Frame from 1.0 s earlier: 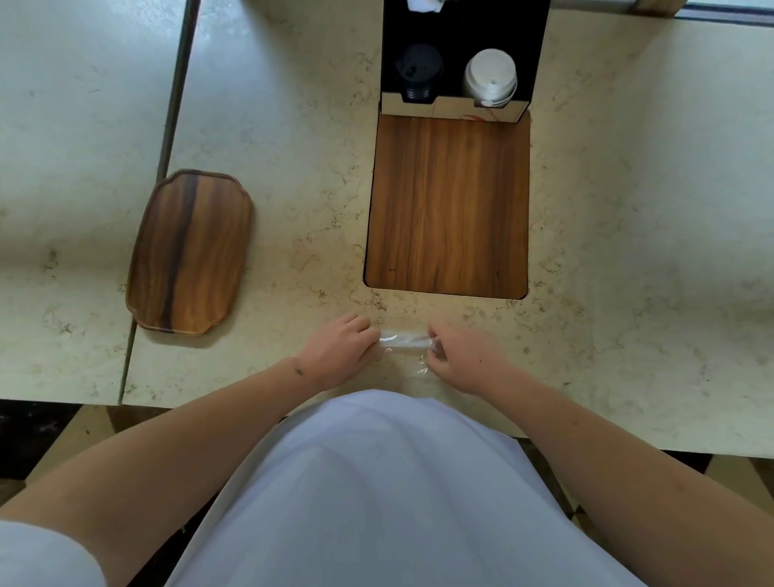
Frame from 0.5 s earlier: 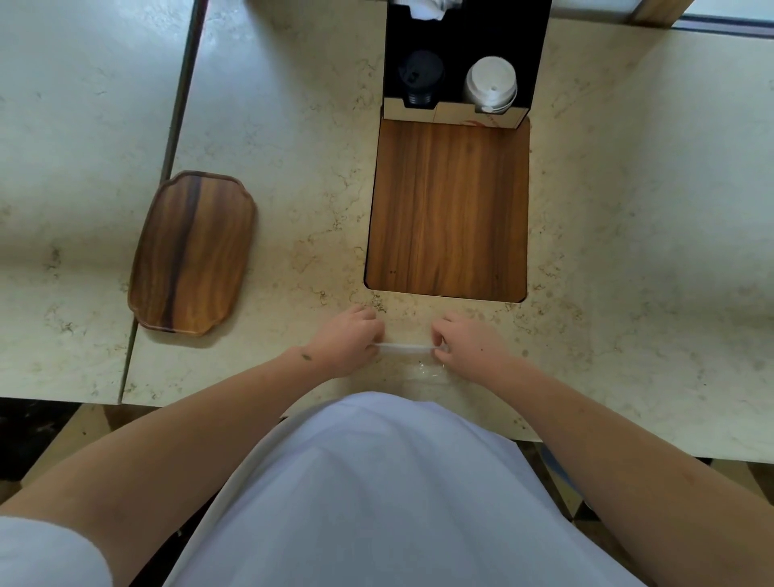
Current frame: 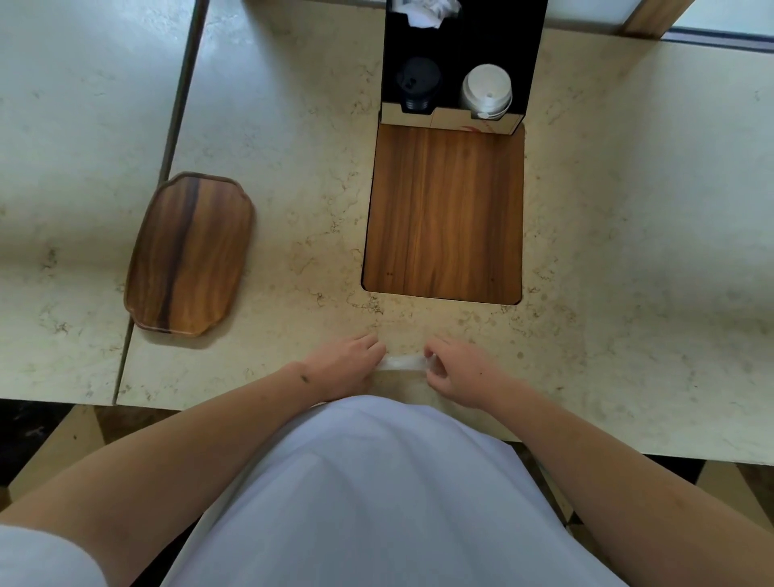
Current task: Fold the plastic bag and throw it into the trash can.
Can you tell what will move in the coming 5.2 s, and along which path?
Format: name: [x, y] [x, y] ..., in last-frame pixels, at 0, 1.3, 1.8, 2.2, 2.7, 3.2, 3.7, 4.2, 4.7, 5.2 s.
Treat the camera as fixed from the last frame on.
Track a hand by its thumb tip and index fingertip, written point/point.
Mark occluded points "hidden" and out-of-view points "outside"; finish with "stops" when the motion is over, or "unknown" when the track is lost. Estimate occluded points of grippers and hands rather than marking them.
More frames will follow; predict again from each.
clear plastic bag: [403, 362] [401, 373] [403, 378] [398, 377] [417, 372] [530, 422] outside outside outside [689, 521]
left hand: [365, 369]/[371, 361] [360, 370]/[370, 369] [376, 379]/[377, 374] [370, 370]/[376, 359] [386, 356]/[379, 367] [499, 390]/[495, 396] [709, 544]/[696, 553] outside outside outside
right hand: [429, 369]/[428, 363] [429, 378]/[425, 378] [428, 382]/[423, 378] [420, 379]/[422, 372] [447, 390]/[457, 392] [559, 452]/[559, 448] outside outside outside [682, 539]/[683, 536]

